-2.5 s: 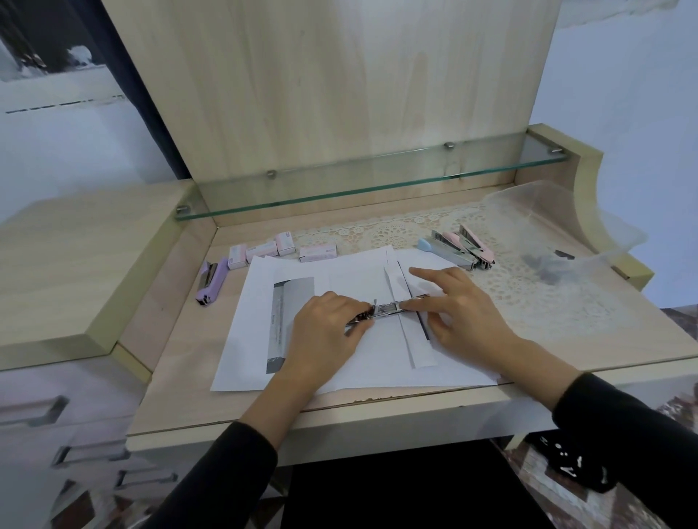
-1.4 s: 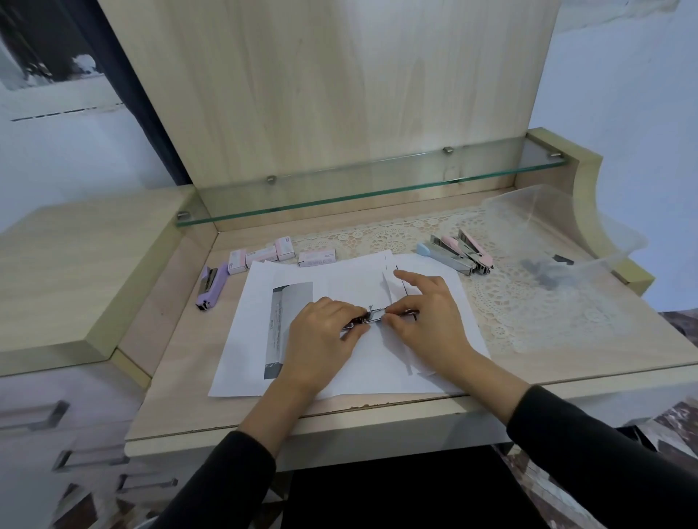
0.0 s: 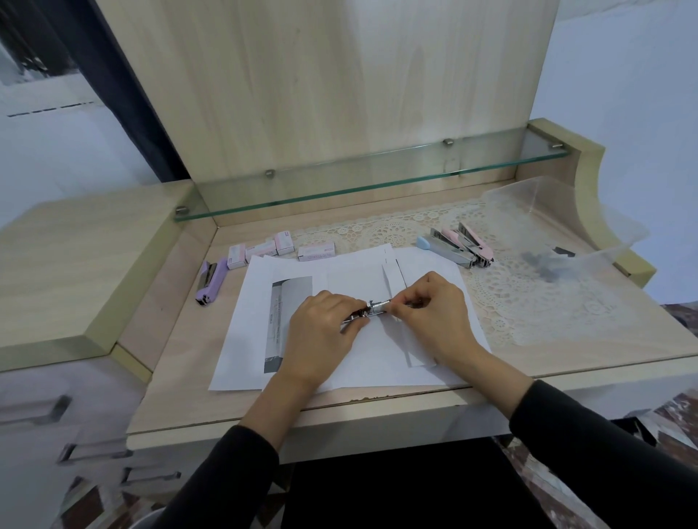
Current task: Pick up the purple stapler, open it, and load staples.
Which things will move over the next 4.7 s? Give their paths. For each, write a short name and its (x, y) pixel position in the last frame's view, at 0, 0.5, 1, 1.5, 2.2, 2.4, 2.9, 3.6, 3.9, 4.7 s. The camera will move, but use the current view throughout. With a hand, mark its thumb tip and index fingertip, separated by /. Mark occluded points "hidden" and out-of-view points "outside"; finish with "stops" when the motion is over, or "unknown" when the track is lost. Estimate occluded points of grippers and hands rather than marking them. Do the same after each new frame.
short strip of staples: (380, 308) (379, 307) (377, 306) (447, 248) (537, 229) hidden hidden hidden hidden hidden
left hand: (368, 316)/(360, 307) (368, 318)/(360, 309) (363, 321)/(358, 310) (359, 320)/(355, 309) (363, 318)/(357, 307) (364, 318)/(358, 308) (370, 309)/(362, 301) (373, 308)/(372, 301) (379, 312)/(381, 304) (374, 317)/(378, 301)
right hand: (386, 302)/(389, 306) (384, 298)/(390, 304) (385, 296)/(385, 306) (450, 238)/(458, 244) (557, 199)/(544, 200) (543, 193)/(534, 193) (404, 305)/(396, 283) (402, 306)/(397, 292) stops

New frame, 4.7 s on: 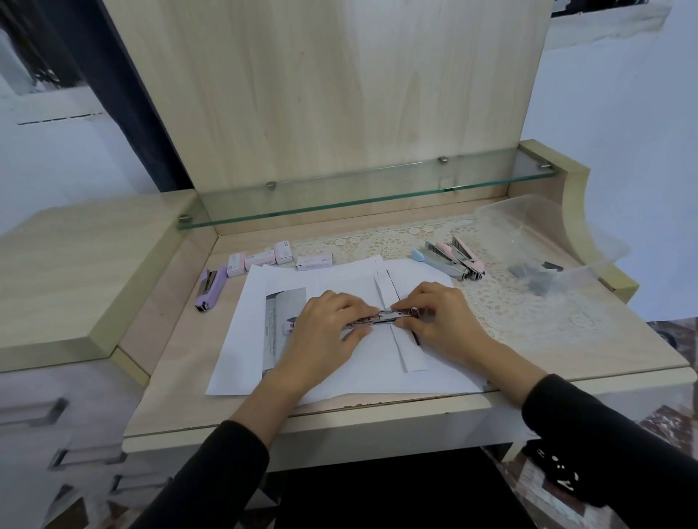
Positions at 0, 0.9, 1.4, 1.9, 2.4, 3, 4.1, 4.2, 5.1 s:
left hand: (369, 326)/(373, 310) (381, 318)/(404, 307) (385, 315)/(407, 308) (388, 322)/(392, 314) (388, 309)/(377, 311) (379, 310)/(381, 305) (367, 304)/(380, 309) (360, 303)/(371, 314) (316, 263)/(318, 243)
right hand: (394, 318)/(391, 306) (396, 318)/(403, 310) (397, 320)/(399, 313) (398, 321)/(400, 316) (396, 320)/(400, 316) (395, 320)/(401, 315) (397, 320)/(399, 315) (397, 320)/(400, 315) (388, 288)/(385, 285)

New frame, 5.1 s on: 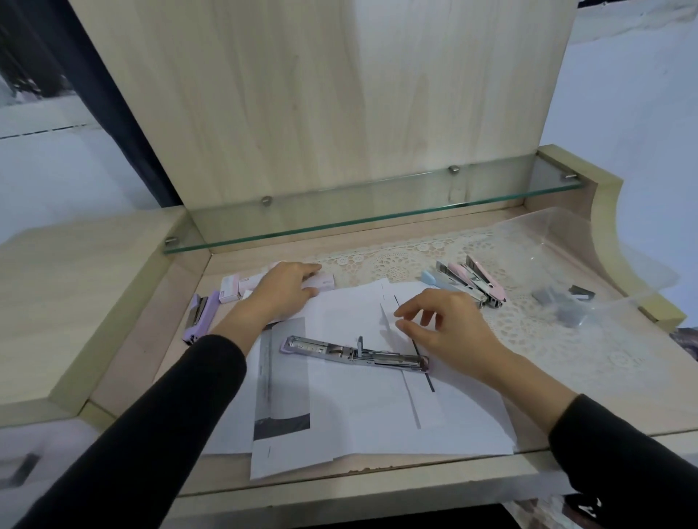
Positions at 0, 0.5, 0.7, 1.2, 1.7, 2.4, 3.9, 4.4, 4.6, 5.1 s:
small pink staple box: (314, 282) (362, 316) (362, 317) (362, 316) (346, 321) stops
left hand: (316, 286)/(318, 263) (362, 324)/(366, 292) (356, 325)/(350, 295) (350, 332)/(341, 322) (340, 336)/(341, 301) (339, 331)/(342, 306) (339, 329)/(339, 304) (339, 329)/(339, 303) (338, 330)/(338, 305) (351, 326)/(353, 303)
right hand: (397, 321)/(393, 317) (401, 315)/(396, 303) (386, 328)/(389, 297) (373, 323)/(377, 304) (364, 327)/(366, 306) (372, 319)/(367, 317) (375, 320)/(368, 309) (370, 319)/(361, 308) (379, 311)/(365, 308) (372, 314)/(368, 311)

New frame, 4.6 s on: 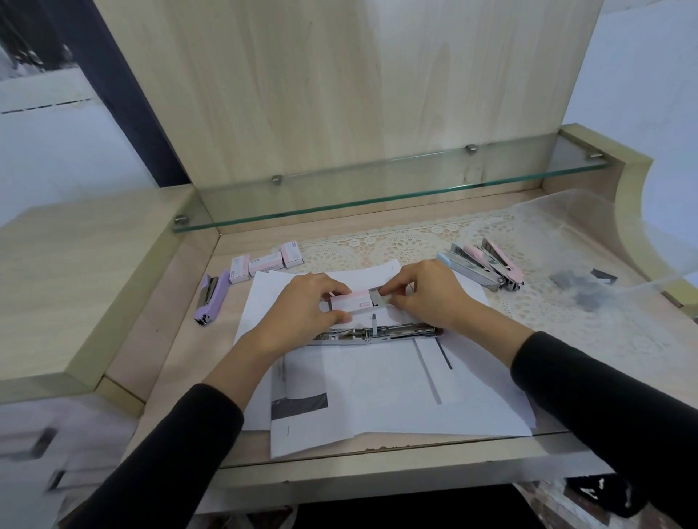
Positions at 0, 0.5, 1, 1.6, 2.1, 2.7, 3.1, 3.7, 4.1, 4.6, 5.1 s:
strip of silver staples: hidden hidden hidden hidden (383, 298) (387, 297) (391, 290) (410, 285) (422, 293) (410, 312) (404, 320)
left hand: (352, 312)/(350, 286) (365, 308)/(366, 285) (365, 306)/(365, 283) (365, 306)/(365, 283) (365, 306)/(364, 283) (364, 303)/(365, 282) (365, 306)/(364, 284) (367, 295)/(366, 277) (362, 299)/(369, 297) (376, 337)/(371, 323) (380, 337)/(369, 331)
right hand: (393, 293)/(378, 290) (386, 296)/(381, 293) (371, 300)/(382, 298) (375, 293)/(384, 298) (387, 299)/(379, 290) (386, 305)/(393, 291) (392, 287)/(399, 286) (413, 285)/(404, 279) (428, 304)/(417, 289) (422, 317)/(412, 307) (411, 321)/(402, 313)

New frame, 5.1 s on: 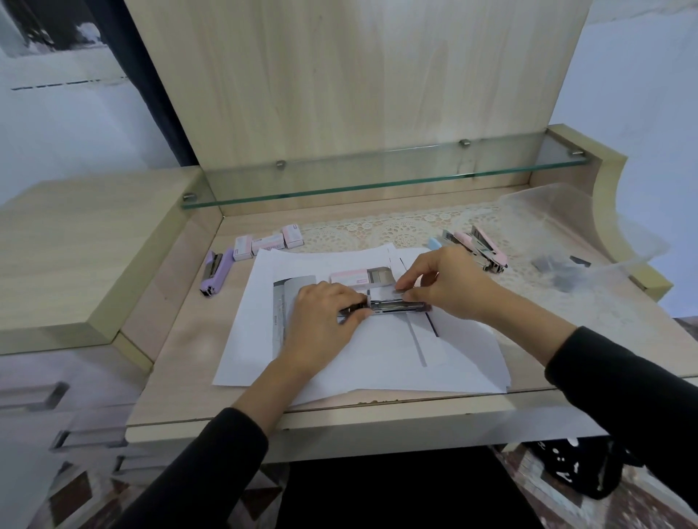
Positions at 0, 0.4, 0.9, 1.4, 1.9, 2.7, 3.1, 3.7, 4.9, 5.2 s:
strip of silver staples: (397, 293) (384, 302) (380, 303) (380, 304) (381, 303) hidden hidden hidden hidden hidden
left hand: (374, 309)/(364, 305) (372, 307)/(363, 305) (372, 306)/(364, 304) (372, 305)/(364, 304) (372, 306)/(364, 305) (374, 307)/(364, 298) (370, 298)/(372, 279) (386, 308)/(385, 296) (301, 317)/(290, 287) (299, 305)/(304, 287)
right hand: (403, 295)/(395, 288) (390, 302)/(383, 295) (383, 307)/(377, 295) (396, 309)/(385, 303) (398, 310)/(389, 301) (414, 304)/(405, 290) (405, 308)/(403, 297) (404, 311)/(403, 299) (404, 314)/(401, 292) (406, 311)/(403, 300)

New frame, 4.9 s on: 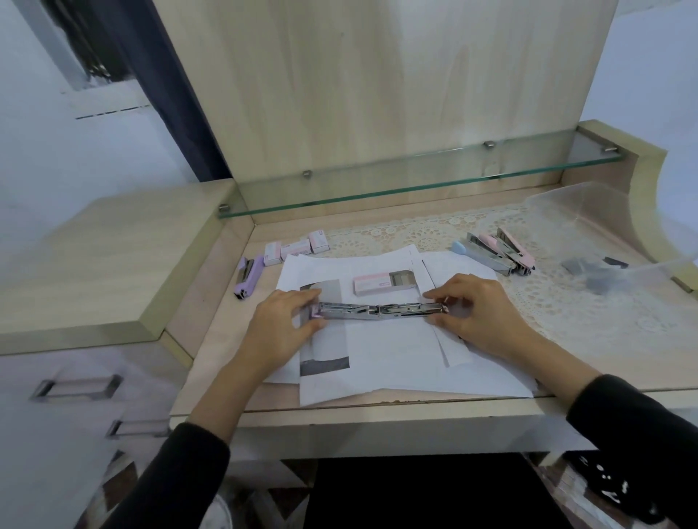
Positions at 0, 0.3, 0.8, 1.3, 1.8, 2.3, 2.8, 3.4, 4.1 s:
purple and silver stapler: (377, 311) (377, 309) (408, 300) stops
small pink staple box: (384, 282) (384, 282) (384, 282) (382, 282) (377, 281) (373, 283) (372, 282) (369, 282) (347, 249)
left hand: (326, 319)/(316, 290) (324, 307)/(328, 290) (405, 298)/(410, 283) (374, 286)/(370, 262) (377, 284)/(375, 265) (378, 284)/(377, 266) (374, 284)/(374, 265) (377, 285)/(376, 264) (352, 251)/(350, 238)
right hand: (427, 316)/(423, 295) (428, 314)/(425, 302) (434, 314)/(434, 295) (441, 275)/(427, 273) (404, 273)/(401, 268) (394, 288)/(390, 271) (397, 288)/(394, 281) (392, 285)/(390, 278) (420, 265)/(414, 265)

